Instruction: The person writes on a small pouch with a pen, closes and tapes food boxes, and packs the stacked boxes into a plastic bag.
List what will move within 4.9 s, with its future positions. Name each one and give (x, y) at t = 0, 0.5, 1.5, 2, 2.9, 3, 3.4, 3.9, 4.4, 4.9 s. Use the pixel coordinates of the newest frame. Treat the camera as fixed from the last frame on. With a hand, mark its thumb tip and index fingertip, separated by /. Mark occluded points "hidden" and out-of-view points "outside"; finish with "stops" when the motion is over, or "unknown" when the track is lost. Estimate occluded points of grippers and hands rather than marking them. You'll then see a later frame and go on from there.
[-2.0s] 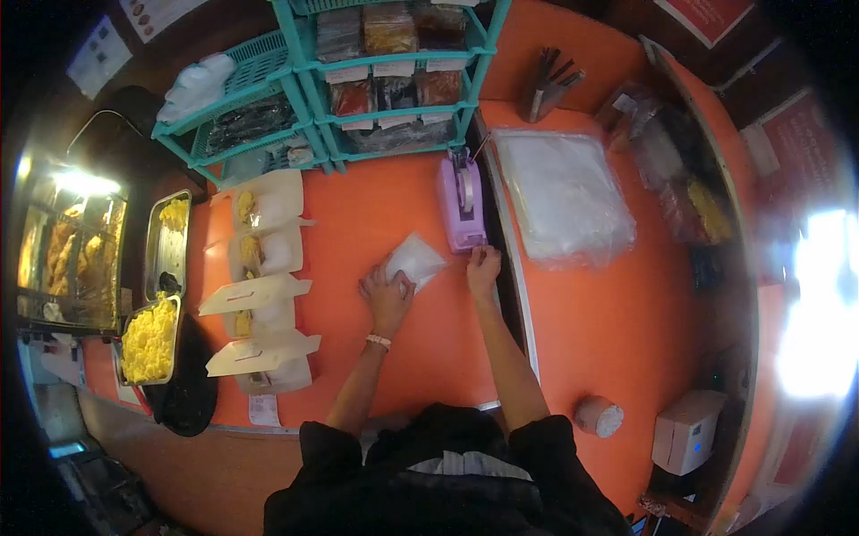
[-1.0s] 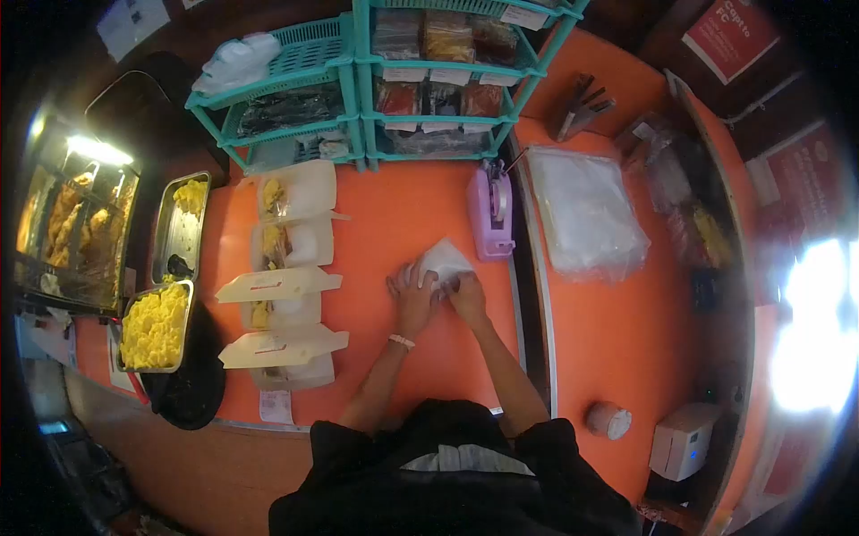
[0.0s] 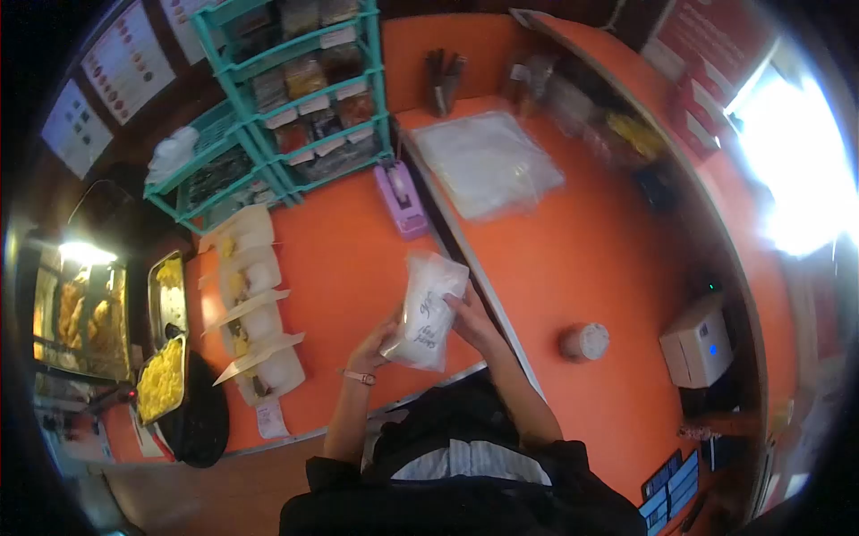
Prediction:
small white plastic pouch: (427, 311) (435, 311) (446, 288) (517, 270) stops
small white label sticker: hidden hidden hidden hidden (685, 367) (681, 365) (677, 364) (674, 365) (670, 383) (396, 317)
left hand: (393, 325)/(412, 303) (438, 306)/(433, 296) (431, 305)/(429, 294) (464, 294)/(459, 279) (688, 373)/(685, 360) (690, 368)/(686, 357) (682, 358)/(677, 362) (666, 373)/(665, 374) (672, 386)/(671, 376) (398, 317)/(391, 311)
right hand: (447, 294)/(446, 275) (452, 306)/(462, 293) (456, 288)/(463, 267) (650, 298)/(667, 278) (717, 379)/(722, 369) (717, 375)/(721, 367) (708, 348)/(717, 334) (704, 345)/(712, 329) (708, 343)/(716, 327) (439, 183)/(440, 168)

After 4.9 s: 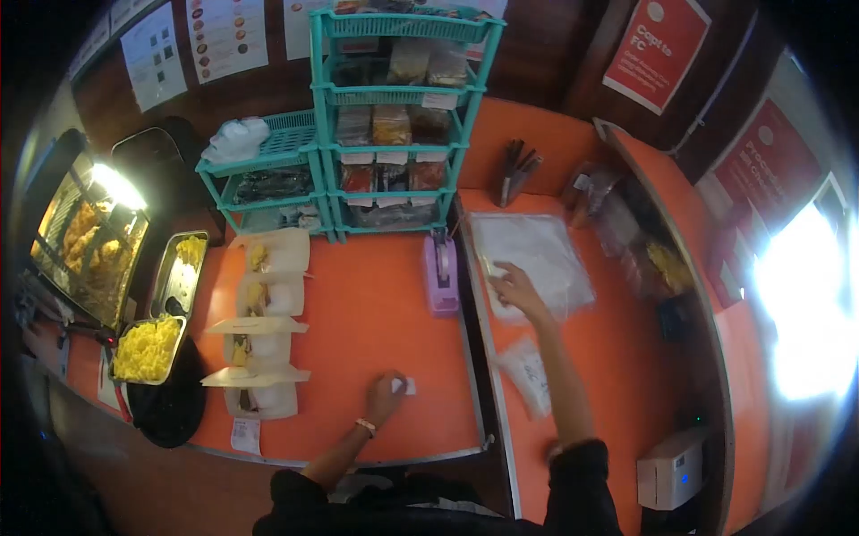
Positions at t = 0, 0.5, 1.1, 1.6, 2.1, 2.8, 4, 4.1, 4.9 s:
small white label sticker: (404, 386) (388, 357) (384, 343) (383, 342) (383, 342) (392, 342) (374, 350) (374, 350) (387, 349)
thin dark pen: (452, 230) (460, 211) (402, 337) (404, 340) (408, 341) (399, 388) stops
left hand: (406, 387)/(402, 379) (385, 373)/(384, 356) (387, 356)/(381, 333) (388, 354)/(382, 333) (388, 354)/(381, 332) (392, 352)/(394, 333) (367, 362)/(357, 342) (368, 362)/(359, 342) (380, 358)/(380, 338)
right hand: (489, 280)/(492, 264) (462, 214)/(462, 217) (389, 343)/(391, 341) (391, 345)/(393, 341) (394, 343)/(396, 341) (400, 341)/(401, 330) (388, 352)/(391, 345) (386, 351)/(389, 348) (388, 357)/(398, 346)

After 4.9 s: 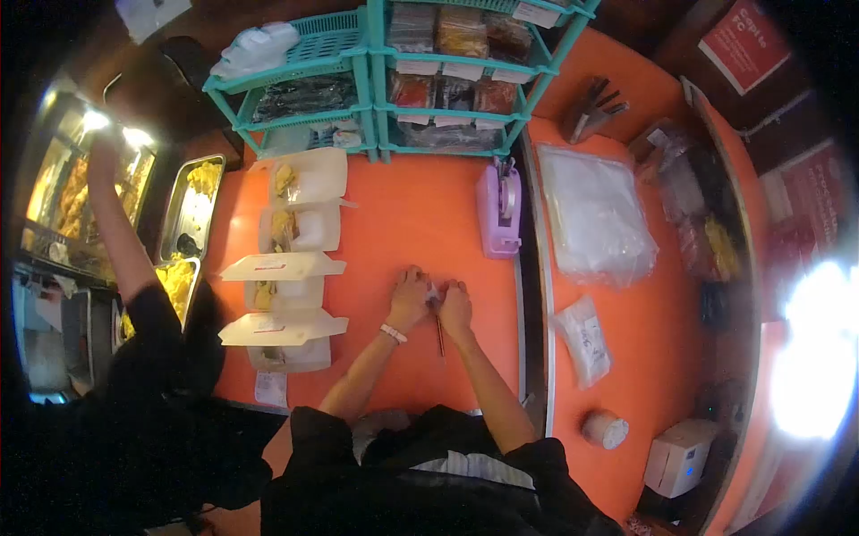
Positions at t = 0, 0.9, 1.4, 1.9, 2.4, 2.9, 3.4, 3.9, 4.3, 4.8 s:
small white label sticker: (434, 292) (438, 297) (450, 312) (487, 301) (500, 312) (502, 315) (467, 248) (578, 328) (595, 331) (594, 331)
label backing paper: hidden hidden hidden hidden hidden hidden (487, 325) (498, 326) (507, 327) (507, 327)
left hand: (425, 302)/(427, 279) (439, 305)/(438, 283) (451, 327)/(458, 299) (484, 314)/(481, 310) (488, 315)/(484, 312) (486, 309)/(483, 305) (455, 262)/(451, 259) (564, 341)/(569, 329) (590, 319)/(590, 307) (590, 324)/(588, 315)
right hand: (434, 301)/(445, 288) (451, 307)/(457, 299) (464, 322)/(464, 318) (491, 311)/(488, 313) (498, 311)/(498, 309) (495, 310)/(497, 309) (507, 319)/(518, 310) (586, 342)/(586, 343) (600, 342)/(600, 342) (598, 344)/(598, 348)

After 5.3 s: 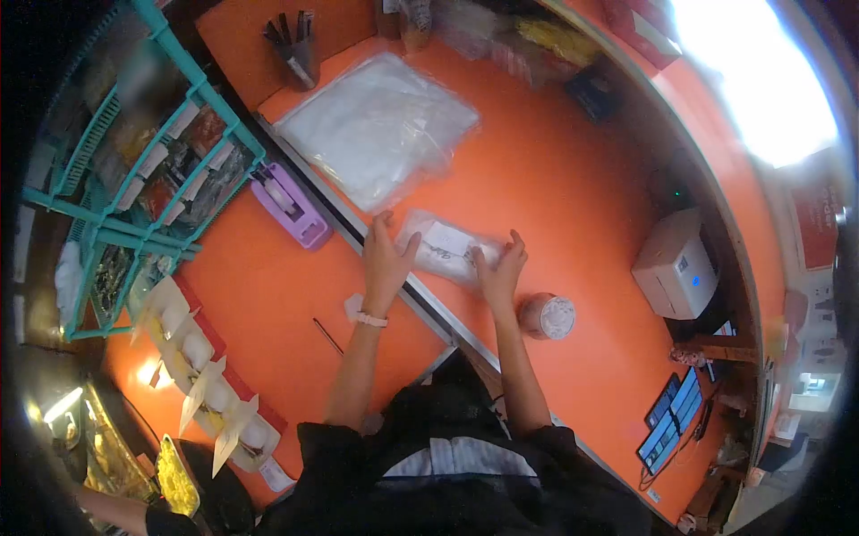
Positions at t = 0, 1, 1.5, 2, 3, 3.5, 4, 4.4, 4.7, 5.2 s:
small white plastic pouch: (448, 248) (478, 9) (448, 7) hidden hidden hidden hidden hidden hidden hidden
small round container with white top: (546, 316) (546, 316) (546, 316) (546, 316) (545, 314) (437, 174) (293, 72) (287, 76) (274, 86) (278, 89)
black mesh food cover: (123, 422) (123, 422) (123, 422) (123, 422) (123, 422) (123, 422) (123, 422) (123, 422) (123, 422) (259, 365)
left hand: (417, 232)/(394, 220) (487, 8)/(492, 8) (448, 6)/(439, 7) outside (501, 199)/(482, 162) (355, 344)/(318, 320) (294, 494)/(276, 501) (299, 483)/(283, 495) (293, 468)/(284, 478) (317, 449)/(300, 439)
right hand: (478, 248)/(515, 231) (652, 279)/(678, 276) (613, 282)/(638, 267) (591, 271)/(610, 255) (522, 325)/(564, 296) (422, 213)/(448, 151) (272, 91)/(289, 59) (263, 87)/(280, 66) (253, 94)/(272, 64) (226, 187)/(216, 175)

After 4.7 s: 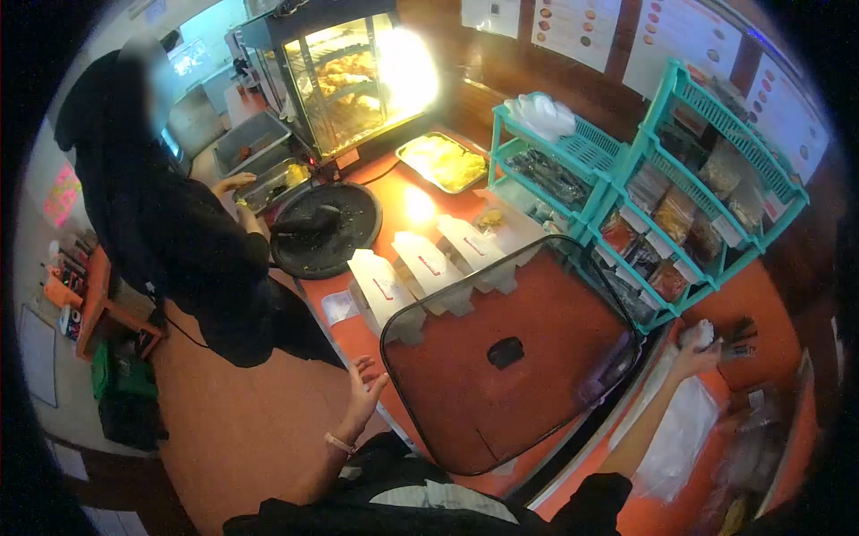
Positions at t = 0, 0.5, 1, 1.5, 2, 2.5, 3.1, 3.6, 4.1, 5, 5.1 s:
black mesh food cover: (506, 352) (503, 359) (584, 290) (726, 297) (607, 146) (484, 68) (443, 38) (435, 71) (435, 89) (433, 110) (424, 133)
left hand: (387, 375)/(368, 356) (396, 394)/(400, 374) (368, 332)/(364, 286) (407, 397)/(410, 323) (408, 200)/(380, 155) (395, 35)/(427, 35) outside (372, 48)/(385, 42) (375, 59)/(394, 53) (377, 79)/(376, 81) (372, 95)/(367, 98)
right hand: (700, 329)/(720, 340) (638, 324)/(647, 313) (804, 413)/(822, 377) unknown

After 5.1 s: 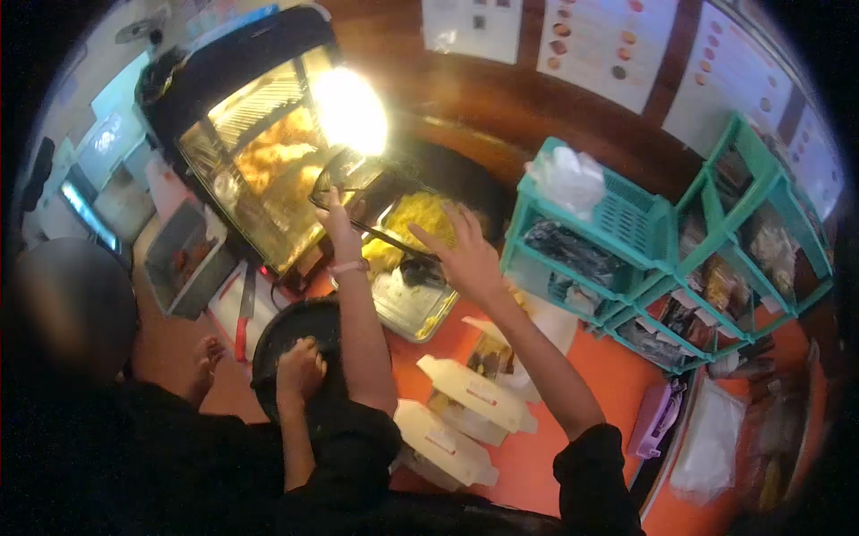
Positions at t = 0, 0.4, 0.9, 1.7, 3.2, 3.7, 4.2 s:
black mesh food cover: (409, 217) (412, 253) stops
left hand: (330, 187)/(322, 188) (334, 277)/(339, 285) (367, 307)/(338, 305) (301, 444)/(283, 437) (439, 534)/(456, 528) (692, 482)/(709, 473) (759, 433)/(755, 431)
right hand: (449, 255)/(409, 229) (421, 340)/(399, 320) (415, 362)/(396, 341) (522, 470)/(527, 450) outside (727, 476)/(728, 471) (698, 473)/(707, 464)

